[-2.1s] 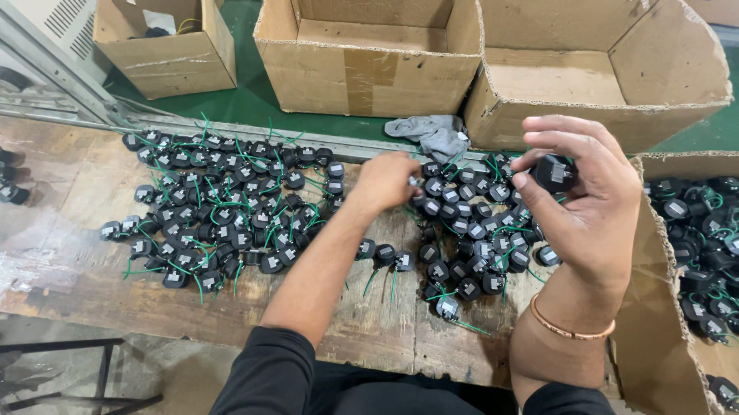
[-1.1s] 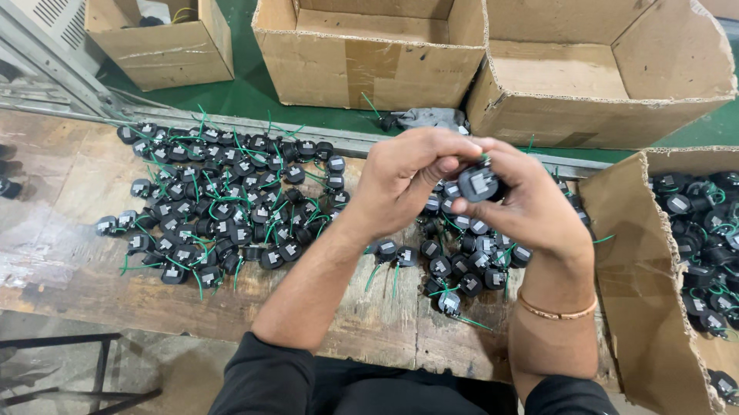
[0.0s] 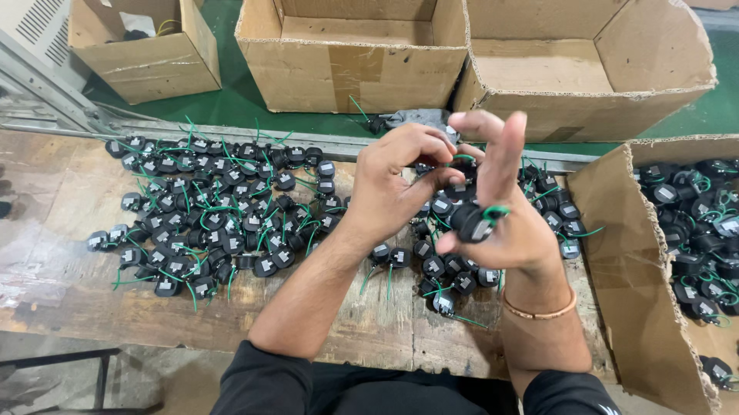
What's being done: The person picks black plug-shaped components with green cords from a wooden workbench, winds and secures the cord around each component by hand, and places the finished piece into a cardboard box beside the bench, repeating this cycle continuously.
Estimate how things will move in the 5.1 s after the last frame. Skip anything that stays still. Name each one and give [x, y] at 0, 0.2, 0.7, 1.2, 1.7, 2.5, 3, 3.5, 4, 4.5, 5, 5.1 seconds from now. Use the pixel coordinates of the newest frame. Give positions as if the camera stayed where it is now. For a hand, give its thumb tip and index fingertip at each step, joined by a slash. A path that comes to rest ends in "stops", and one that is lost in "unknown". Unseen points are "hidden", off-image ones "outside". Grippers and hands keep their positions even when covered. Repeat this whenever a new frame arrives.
black component with green cord: [471, 222] [476, 239] [477, 251] [479, 256] [457, 258] [540, 195] hidden hidden hidden hidden hidden hidden
black component with green cord: [464, 171] [463, 190] [462, 195] [461, 199] [443, 208] [519, 164] hidden hidden hidden hidden hidden hidden
black component with green cord: [378, 124] [378, 124] [378, 124] [378, 124] [378, 124] [378, 124] [378, 124] [381, 129] [394, 148] [412, 195] [538, 241] [581, 219]
left hand: [461, 179]/[447, 159] [450, 186]/[456, 164] [452, 186]/[432, 175] [458, 206]/[454, 178] [430, 194]/[435, 169] [423, 185]/[413, 150] [384, 140]/[362, 102] [406, 138]/[397, 100] [414, 146]/[410, 122] [448, 183]/[421, 163] [408, 156]/[392, 151] [403, 161]/[394, 155]
right hand: [438, 258]/[523, 109] [442, 277]/[547, 147] [450, 290]/[576, 176] [453, 297]/[578, 184] [430, 294]/[533, 189] [496, 192]/[629, 97] unknown

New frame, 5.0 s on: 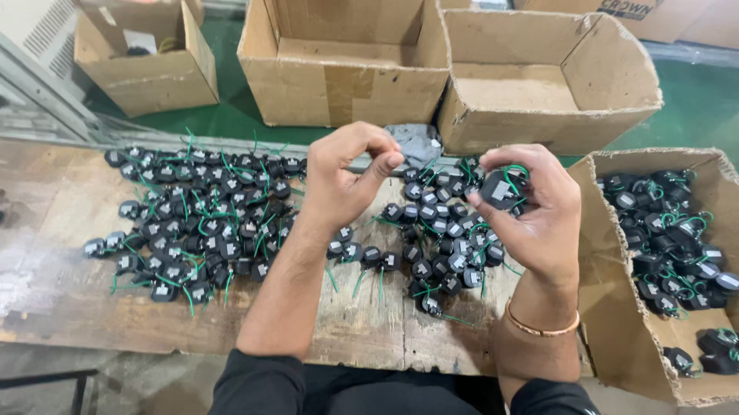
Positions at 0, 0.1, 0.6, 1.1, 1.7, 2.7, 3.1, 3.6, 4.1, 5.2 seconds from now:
black component with green cord: [501, 189] [538, 180] [563, 257] hidden hidden hidden hidden hidden hidden hidden
black component with green cord: hidden hidden hidden [388, 220] [419, 234] [438, 227] [407, 249] [413, 243] [406, 248] [414, 251]
left hand: [402, 158]/[388, 154] [396, 165]/[388, 160] [356, 202]/[366, 197] [382, 209]/[385, 205] [402, 242]/[413, 232] [381, 211]/[381, 204] [396, 231]/[404, 227] [402, 243]/[408, 233] [409, 243]/[396, 237] [381, 236]/[383, 228]
right hand: [472, 193]/[490, 158] [489, 187]/[507, 146] [543, 268]/[548, 246] [456, 247]/[465, 206] [408, 248]/[411, 231] [417, 231]/[425, 196] [390, 267]/[391, 228] [394, 258]/[396, 231] [393, 260]/[397, 233] [400, 263]/[402, 234]

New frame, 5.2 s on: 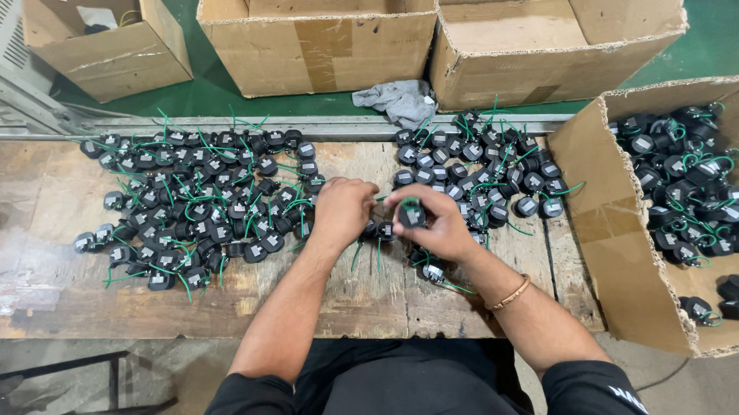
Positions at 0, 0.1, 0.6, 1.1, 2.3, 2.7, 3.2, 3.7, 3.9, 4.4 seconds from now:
black component with green cord: [410, 214] [422, 193] hidden hidden hidden hidden hidden hidden hidden hidden
black component with green cord: hidden [369, 201] [392, 218] [402, 218] [462, 191] [455, 196] [417, 223] [420, 224] [425, 219] [419, 223]
black component with green cord: hidden hidden hidden hidden hidden hidden [387, 217] [396, 219] [403, 212] [403, 213]
left hand: [376, 202]/[377, 192] [371, 195]/[377, 191] [383, 195]/[376, 187] [390, 209]/[394, 201] [383, 209]/[378, 202] [378, 184]/[370, 182] [394, 211]/[389, 207] [381, 201]/[384, 199] [379, 204]/[387, 197] [400, 206]/[387, 200]
right hand: [396, 228]/[395, 197] [404, 206]/[410, 171] [382, 244]/[383, 203] [386, 237]/[387, 212] [428, 188]/[443, 186] [423, 192]/[428, 177] [388, 237]/[387, 206] [390, 238]/[388, 207] [393, 231]/[398, 199] [393, 224]/[402, 197]

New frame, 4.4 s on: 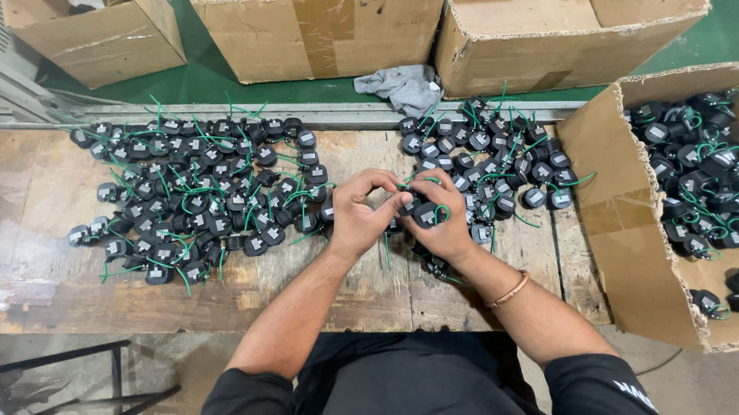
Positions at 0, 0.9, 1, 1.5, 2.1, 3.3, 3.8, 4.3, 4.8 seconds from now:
black component with green cord: [426, 214] [464, 175] [461, 174] [437, 179] [423, 186] [452, 180] [566, 130] [726, 115] hidden
black component with green cord: [410, 204] [441, 186] [439, 186] [421, 194] hidden hidden hidden hidden hidden
black component with green cord: hidden [390, 223] [391, 222] [374, 177] [405, 207] [448, 209] [550, 153] [710, 133] hidden
left hand: [407, 196]/[394, 190] [377, 249]/[399, 236] [385, 246]/[397, 233] [375, 177]/[376, 164] [396, 187]/[395, 175] [403, 190]/[394, 177] [397, 183]/[391, 172] [410, 188]/[408, 176] [414, 190]/[410, 178]
right hand: [399, 215]/[409, 187] [464, 179]/[454, 161] [460, 181]/[450, 165] [434, 185]/[426, 167] [425, 197]/[411, 176] [465, 191]/[437, 173] [586, 147]/[563, 130] outside [686, 103]/outside

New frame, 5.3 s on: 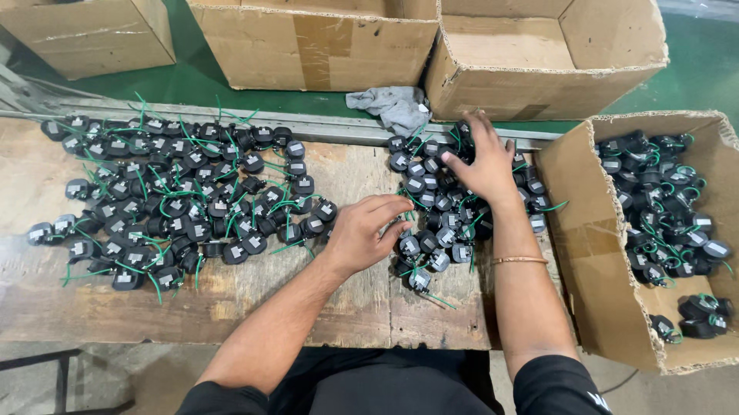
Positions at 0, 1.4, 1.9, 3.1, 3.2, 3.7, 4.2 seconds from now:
pile of black corded components: [460, 196] [447, 221] [435, 240] [422, 229] [426, 233] stops
left hand: [407, 225]/[409, 208] [407, 223]/[406, 207] [400, 214]/[401, 199] [402, 220]/[402, 209] [402, 219]/[403, 208] [398, 213]/[397, 201] [388, 200]/[390, 192]
right hand: [441, 154]/[465, 107] [463, 174]/[482, 138] [422, 218]/[409, 184] [489, 200]/[510, 169] [478, 209]/[493, 184] [469, 186]/[473, 165] unknown

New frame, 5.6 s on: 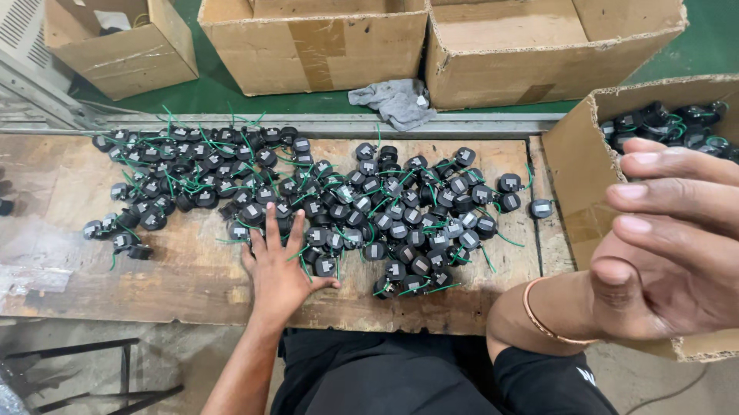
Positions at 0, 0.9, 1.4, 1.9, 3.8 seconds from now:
pile of black corded components: [427, 219] [440, 213] [459, 204] [460, 200] [430, 188]
pile of black corded components: [298, 214] [345, 201] [380, 189] [382, 194] [363, 194]
left hand: [337, 289]/[301, 210] [398, 293]/[376, 216] [435, 280]/[420, 205] [460, 309]/[455, 234] [170, 198]/[138, 182]
right hand: [585, 260]/[629, 209] [543, 227]/[589, 184] [638, 286]/[670, 229] [681, 320]/[703, 265] [578, 327]/[598, 296]

